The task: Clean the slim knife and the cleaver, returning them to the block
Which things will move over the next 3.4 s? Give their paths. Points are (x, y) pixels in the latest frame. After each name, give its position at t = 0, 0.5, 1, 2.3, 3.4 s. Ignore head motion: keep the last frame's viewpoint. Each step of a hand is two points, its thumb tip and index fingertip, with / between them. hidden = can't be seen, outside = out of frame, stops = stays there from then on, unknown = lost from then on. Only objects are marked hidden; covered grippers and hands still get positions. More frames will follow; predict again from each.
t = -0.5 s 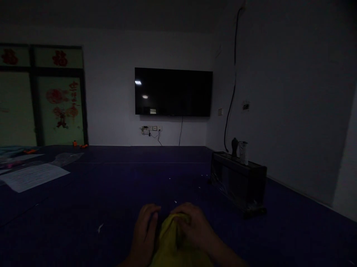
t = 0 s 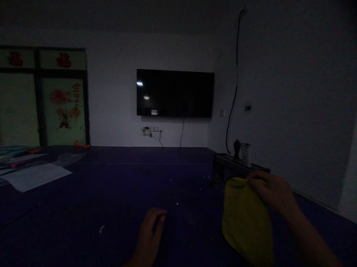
yellow cleaning cloth: (247, 220) (262, 236) stops
left hand: (165, 218)/(167, 216) (178, 234)/(172, 241) (177, 239)/(174, 244) (179, 245)/(176, 243) (177, 243)/(180, 241)
right hand: (251, 179)/(246, 180) (255, 199)/(263, 205) (172, 238)/(176, 240) (172, 244)/(174, 248) (172, 246)/(173, 250)

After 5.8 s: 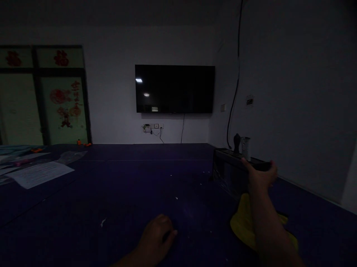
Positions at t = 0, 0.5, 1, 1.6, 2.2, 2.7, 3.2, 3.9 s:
black knife block: (240, 177) (233, 170) (225, 162) (185, 159) (165, 175) (157, 175) (146, 169) (121, 172)
left hand: (174, 232)/(173, 240) (174, 231)/(173, 239) (174, 231)/(173, 238) (154, 177)/(143, 164) (141, 156)/(143, 145) (136, 156)/(138, 147) (132, 151)/(126, 144) (118, 157)/(100, 155)

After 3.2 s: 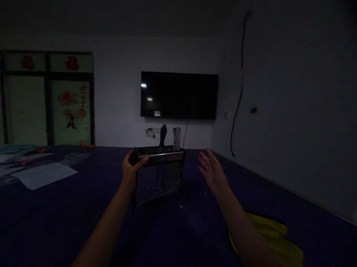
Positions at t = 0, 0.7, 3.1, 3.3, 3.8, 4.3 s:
yellow cleaning cloth: (269, 240) (269, 240) hidden (214, 187) (181, 231) (177, 233)
black knife block: (158, 177) (130, 178) stops
left hand: (147, 159)/(139, 151) (129, 163)/(112, 161) (140, 141)/(139, 157) (144, 141)/(146, 149) (159, 153)/(156, 157) (148, 151)/(145, 157)

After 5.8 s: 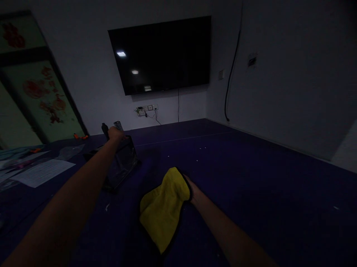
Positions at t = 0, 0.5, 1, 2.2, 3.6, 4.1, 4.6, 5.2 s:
yellow cleaning cloth: (165, 208) (164, 207) (164, 206) (196, 208) (167, 207) (171, 204) (170, 207) (170, 209)
steel cleaver with marbled handle: (121, 133) (116, 126) hidden (174, 202) (141, 186) (140, 185) (140, 186) (143, 185)
left hand: (124, 125)/(120, 125) (121, 110)/(116, 110) unknown
right hand: (175, 173)/(170, 177) (176, 173)/(171, 177) (183, 165)/(170, 174) (191, 174)/(191, 173) (162, 196)/(154, 190) (167, 203)/(151, 190) (172, 203)/(155, 191) (170, 204)/(155, 196)

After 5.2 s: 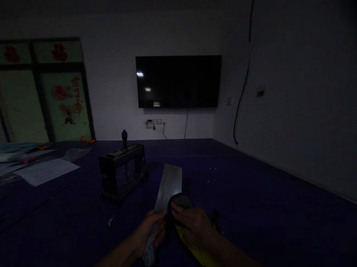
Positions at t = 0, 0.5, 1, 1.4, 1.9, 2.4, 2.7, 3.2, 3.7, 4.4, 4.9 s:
yellow cleaning cloth: (187, 234) (194, 233) (193, 235) (192, 236) (194, 234) (194, 233) (194, 232) (192, 233) (194, 234) (201, 230) (202, 229)
steel cleaver with marbled handle: (166, 197) (170, 200) (169, 200) (168, 199) (170, 201) (170, 201) (171, 202) (166, 198) (170, 201) (178, 207) (178, 208)
left hand: (165, 209)/(162, 222) (168, 214)/(164, 228) (168, 213)/(163, 229) (165, 210)/(163, 226) (166, 209)/(164, 226) (166, 211)/(163, 227) (167, 212)/(163, 227) (164, 211)/(161, 224) (169, 215)/(164, 228) (173, 224)/(171, 230) (174, 227)/(170, 234)
right hand: (186, 227)/(170, 214) (192, 219)/(176, 207) (190, 224)/(175, 212) (189, 229)/(173, 216) (190, 223)/(175, 210) (192, 217)/(175, 200) (193, 212)/(177, 192) (190, 228)/(170, 213) (192, 222)/(173, 205) (201, 203)/(191, 182) (203, 201)/(195, 180)

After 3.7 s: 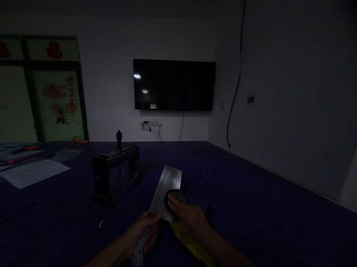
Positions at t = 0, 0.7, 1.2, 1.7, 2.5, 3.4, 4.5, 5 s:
yellow cleaning cloth: (185, 233) (192, 228) (192, 227) (193, 227) (191, 227) (198, 221) (200, 222) (201, 226)
steel cleaver with marbled handle: (162, 200) (170, 206) (170, 207) (170, 207) (169, 206) (168, 199) (169, 197) (173, 197)
left hand: (160, 214)/(155, 227) (164, 222)/(163, 229) (165, 226)/(162, 233) (166, 224)/(159, 237) (165, 222)/(165, 229) (163, 231)/(162, 232) (163, 235)/(160, 239) (164, 240)/(167, 239)
right hand: (184, 221)/(165, 205) (192, 202)/(183, 182) (194, 201)/(187, 180) (195, 202)/(184, 181) (193, 203)/(183, 183) (175, 237)/(159, 224) (172, 230)/(157, 219) (181, 248)/(154, 219)

